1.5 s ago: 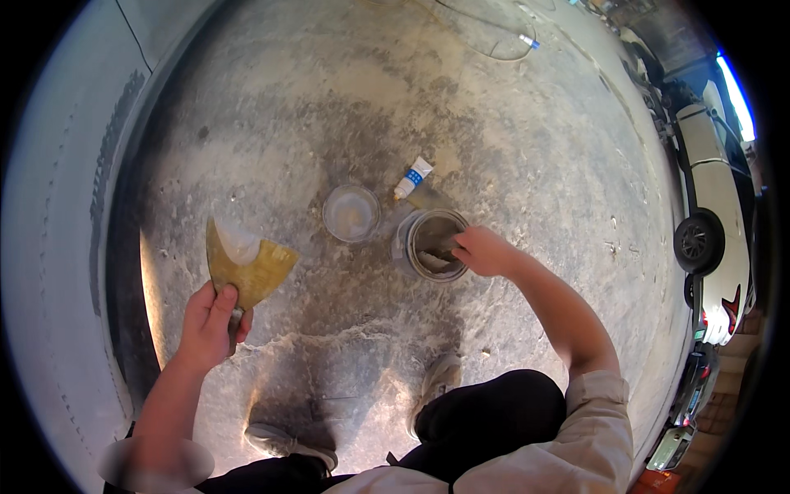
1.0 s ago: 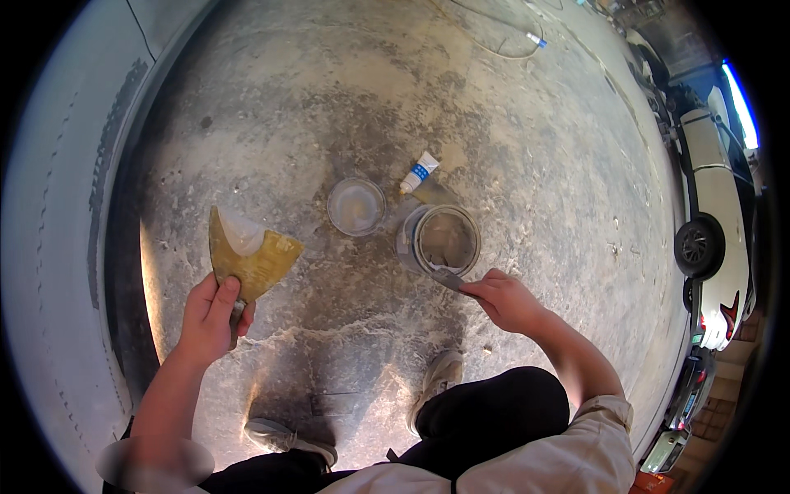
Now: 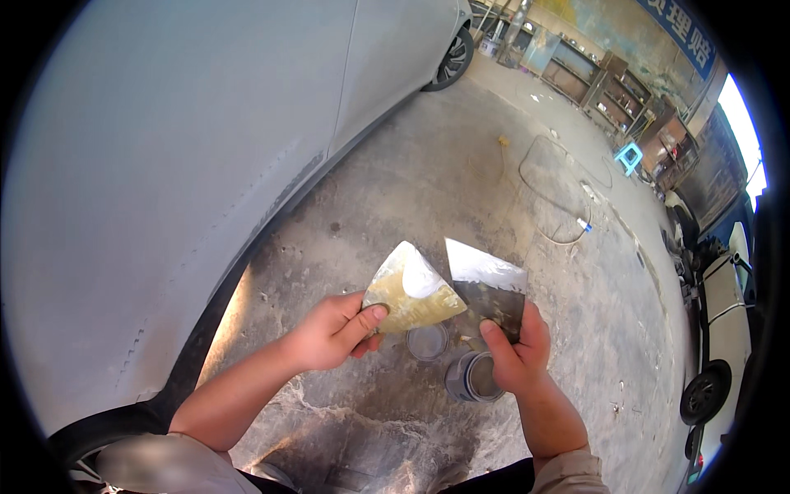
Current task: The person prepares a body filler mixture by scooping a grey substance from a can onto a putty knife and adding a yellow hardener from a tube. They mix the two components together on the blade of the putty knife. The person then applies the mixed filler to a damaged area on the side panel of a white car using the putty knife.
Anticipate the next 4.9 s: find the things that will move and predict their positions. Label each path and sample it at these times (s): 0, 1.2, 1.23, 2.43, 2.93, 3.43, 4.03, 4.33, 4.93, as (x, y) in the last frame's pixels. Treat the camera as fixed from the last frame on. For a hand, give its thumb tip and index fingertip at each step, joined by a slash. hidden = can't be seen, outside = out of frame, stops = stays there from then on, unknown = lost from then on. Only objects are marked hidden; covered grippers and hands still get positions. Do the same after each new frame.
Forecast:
yellow-stained putty knife: (407, 296) (406, 326) (407, 325) (400, 317) (403, 323) (400, 324) (391, 318) (388, 314) (405, 330)
rectangular metal scraper: (489, 288) hidden hidden (475, 316) (466, 320) (477, 306) (438, 319) (432, 338) (501, 327)
left hand: (383, 309)/(386, 324) (380, 336)/(366, 355) (380, 335)/(366, 355) (374, 326)/(374, 350) (379, 329)/(379, 351) (378, 333)/(375, 355) (367, 324)/(362, 349) (366, 322)/(359, 345) (381, 339)/(375, 360)
right hand: (486, 327)/(495, 296) (460, 351)/(443, 317) (459, 349)/(444, 315) (459, 337)/(460, 321) (453, 357)/(464, 334) (465, 342)/(478, 312) (446, 356)/(447, 321) (448, 349)/(446, 319) (488, 320)/(482, 343)

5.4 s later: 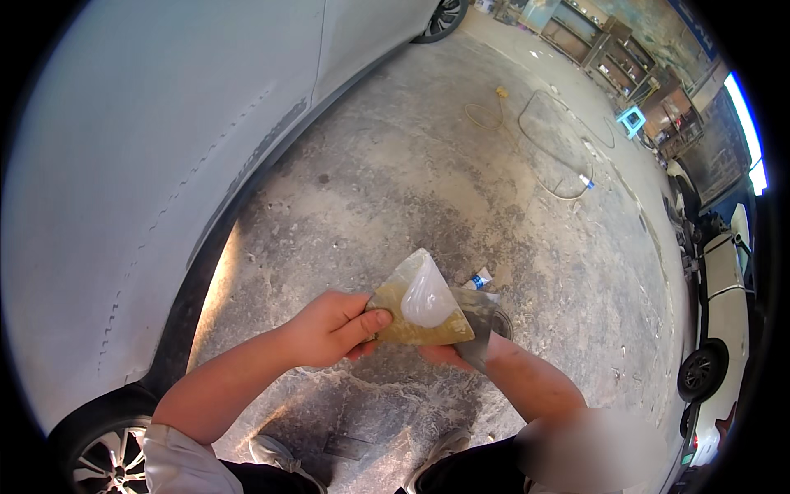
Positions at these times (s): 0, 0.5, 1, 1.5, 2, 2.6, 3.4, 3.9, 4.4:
yellow-stained putty knife: (417, 305) (408, 303) (383, 279) (343, 228) (341, 275) (367, 291) (373, 283) (401, 237) (389, 265)
rectangular metal scraper: (479, 324) (458, 284) (439, 250) (438, 264) (515, 340) (481, 338) (523, 332) (509, 219) (459, 268)
left hand: (387, 316)/(381, 336) (380, 314)/(373, 337) (361, 286)/(360, 313) (329, 246)/(330, 269) (327, 280)/(327, 297) (355, 295)/(353, 312) (359, 290)/(356, 308) (372, 256)/(371, 282) (358, 280)/(353, 305)
right hand: (426, 308)/(402, 317) (437, 283)/(419, 298) (451, 263)/(442, 265) (457, 288)/(461, 274) (521, 344)/(519, 337) (489, 339)/(491, 338) (543, 348)/(546, 339) (516, 263)/(531, 228) (465, 307)/(471, 271)

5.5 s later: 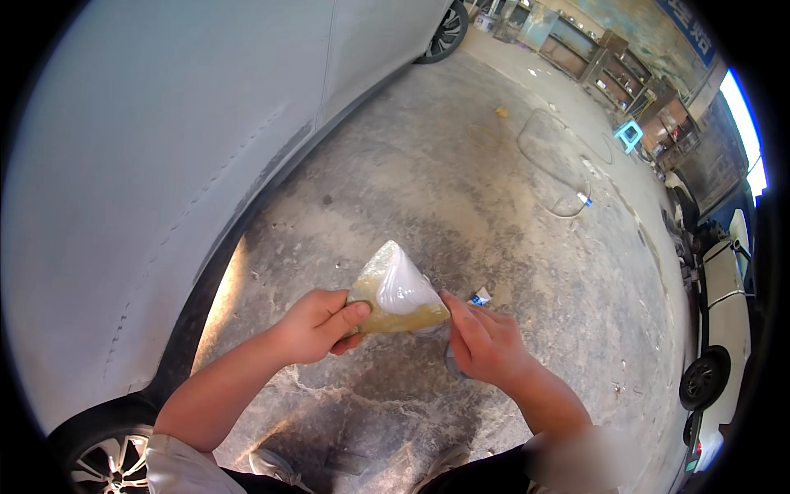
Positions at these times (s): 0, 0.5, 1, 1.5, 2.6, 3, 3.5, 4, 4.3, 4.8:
yellow-stained putty knife: (394, 295) (397, 295) (393, 300) (389, 296) (391, 301) (392, 302) (395, 302) (415, 323) (414, 321) (391, 300)
rectangular metal scraper: hidden (476, 262) (435, 297) hidden (427, 286) (424, 286) (449, 277) (464, 339) (461, 336) (434, 294)
left hand: (367, 304)/(362, 328) (369, 306)/(367, 331) (367, 308)/(369, 332) (367, 307)/(365, 332) (366, 317)/(364, 333) (370, 316)/(369, 331) (368, 316)/(364, 336) (384, 339)/(384, 353) (383, 336)/(385, 349) (363, 314)/(362, 332)
right hand: (456, 324)/(447, 293) (470, 296)/(479, 268) (450, 326)/(442, 296) (445, 324)/(440, 295) (445, 329)/(439, 300) (442, 328)/(439, 304) (463, 293)/(456, 287) (445, 326)/(435, 359) (442, 315)/(430, 338) (444, 330)/(446, 323)

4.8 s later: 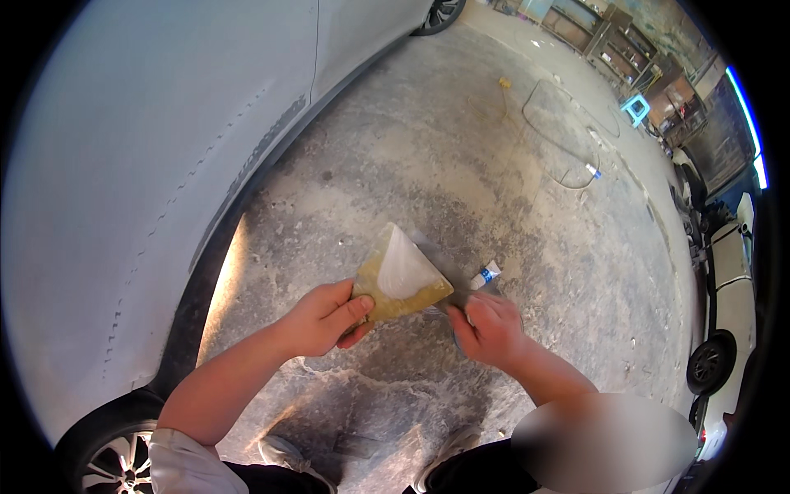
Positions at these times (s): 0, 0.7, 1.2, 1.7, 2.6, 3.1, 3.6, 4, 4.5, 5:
yellow-stained putty knife: (397, 279) (331, 250) (324, 264) (341, 266) (368, 270) (386, 269) (358, 285) (351, 296) (351, 276) (357, 346)
rectangular metal scraper: (444, 272) (376, 275) (362, 298) (375, 303) (393, 307) (412, 306) (384, 321) (386, 329) (386, 329) (382, 404)
round grey can lid: hidden (445, 282) (445, 282) (440, 289) (505, 328) (518, 324) (529, 327) stops
white and blue hardener tube: (486, 274) (486, 274) (486, 274) (486, 274) (486, 274) (486, 274) (486, 274) (489, 277) (515, 239) (455, 373)
left hand: (368, 295)/(367, 314) (359, 304)/(344, 274) (337, 326)/(325, 281) (350, 328)/(340, 284) (373, 325)/(365, 286) (389, 322)/(381, 286) (361, 336)/(353, 299) (363, 354)/(347, 314) (368, 360)/(348, 302) (367, 430)/(358, 387)
right hand: (456, 311)/(458, 302) (410, 284)/(395, 293) (427, 319)/(398, 278) (431, 305)/(409, 268) (493, 361)/(507, 341) (465, 346)/(476, 310) (504, 309)/(520, 298) (476, 281)/(473, 275) (515, 222)/(500, 224) (442, 376)/(430, 386)

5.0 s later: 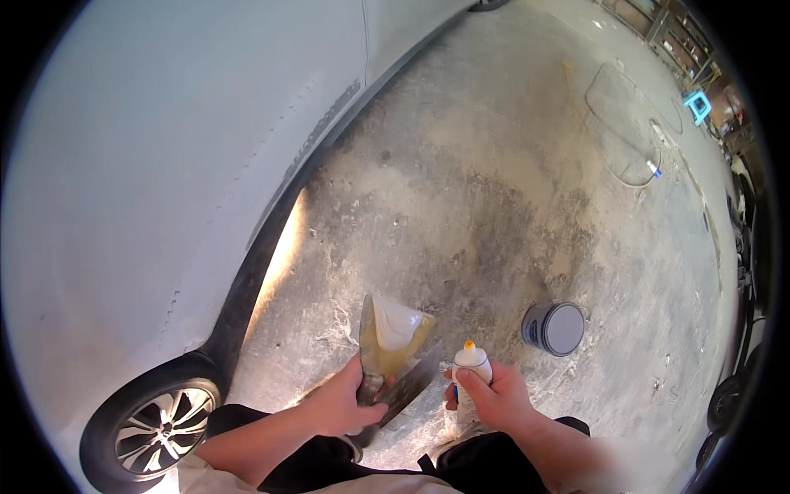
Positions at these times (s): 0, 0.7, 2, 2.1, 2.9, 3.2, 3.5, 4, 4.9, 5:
yellow-stained putty knife: (391, 333) (376, 348) (398, 360) (399, 360) (405, 364) (381, 340) (383, 342) (391, 343) (397, 351) (394, 352)
rectangular metal scraper: (405, 389) (404, 390) (410, 406) (410, 406) (414, 411) (407, 383) (410, 383) (414, 386) stops
white and blue hardener tube: (472, 373) (471, 392) (454, 385) (454, 385) (454, 388) (481, 370) (480, 366) (479, 369) (468, 377) (465, 375)
left hand: (387, 411)/(387, 371) (380, 427)/(376, 384) (387, 437)/(390, 392) (388, 438)/(391, 391) (393, 440)/(396, 400) (384, 420)/(379, 373) (385, 422)/(379, 371) (387, 423)/(385, 377) stops
right hand: (462, 373)/(451, 379) (467, 393)/(448, 391) (436, 399)/(438, 394) (435, 398)/(438, 393) (438, 399)/(441, 394) (463, 401)/(465, 365) (467, 387)/(460, 366) (464, 385)/(453, 377) (454, 391)/(460, 388) (450, 390)/(460, 383)

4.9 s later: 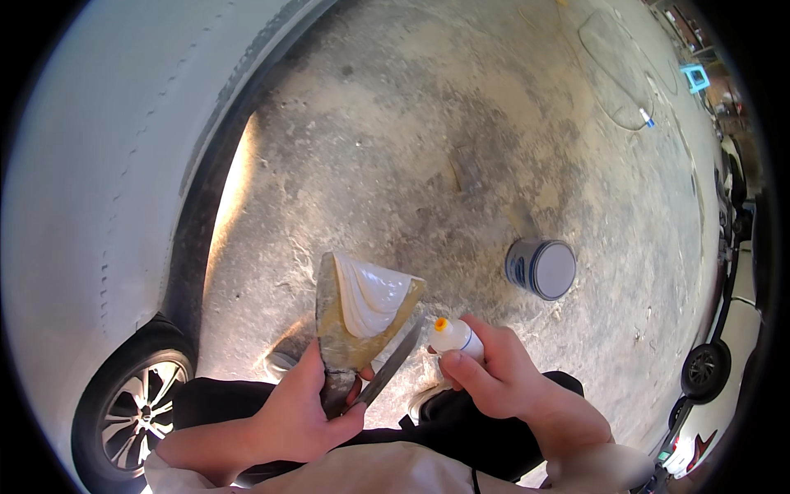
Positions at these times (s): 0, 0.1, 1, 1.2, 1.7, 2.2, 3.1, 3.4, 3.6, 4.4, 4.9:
yellow-stained putty knife: (363, 306) (359, 309) (356, 312) (367, 318) (379, 328) (378, 329) (378, 328) (374, 326) (370, 322) (329, 289) (339, 289)
rectangular metal scraper: (393, 361) (393, 358) (387, 369) (391, 377) (392, 390) (392, 390) (394, 391) (394, 388) (395, 387) (387, 357) (400, 356)
white and blue hardener tube: (459, 342) (454, 338) (442, 347) (443, 351) (440, 357) (440, 357) (441, 358) (443, 351) (447, 348) (443, 249) (445, 248)
left hand: (361, 411)/(352, 352) (359, 409)/(349, 349) (359, 408)/(349, 350) (364, 415)/(363, 359) (369, 424)/(370, 362) (369, 424)/(372, 368) (371, 424)/(374, 369) (372, 424)/(372, 369) (369, 423)/(370, 367) (352, 406)/(339, 335) (363, 406)/(348, 338)
right hand: (442, 362)/(448, 353) (436, 360)/(447, 346) (422, 367)/(454, 358) (421, 370)/(459, 366) (421, 374)/(455, 371) (422, 374)/(454, 371) (424, 375)/(456, 372) (428, 370)/(463, 362) (431, 367)/(464, 357) (438, 238)/(434, 236) (444, 228)/(446, 235)

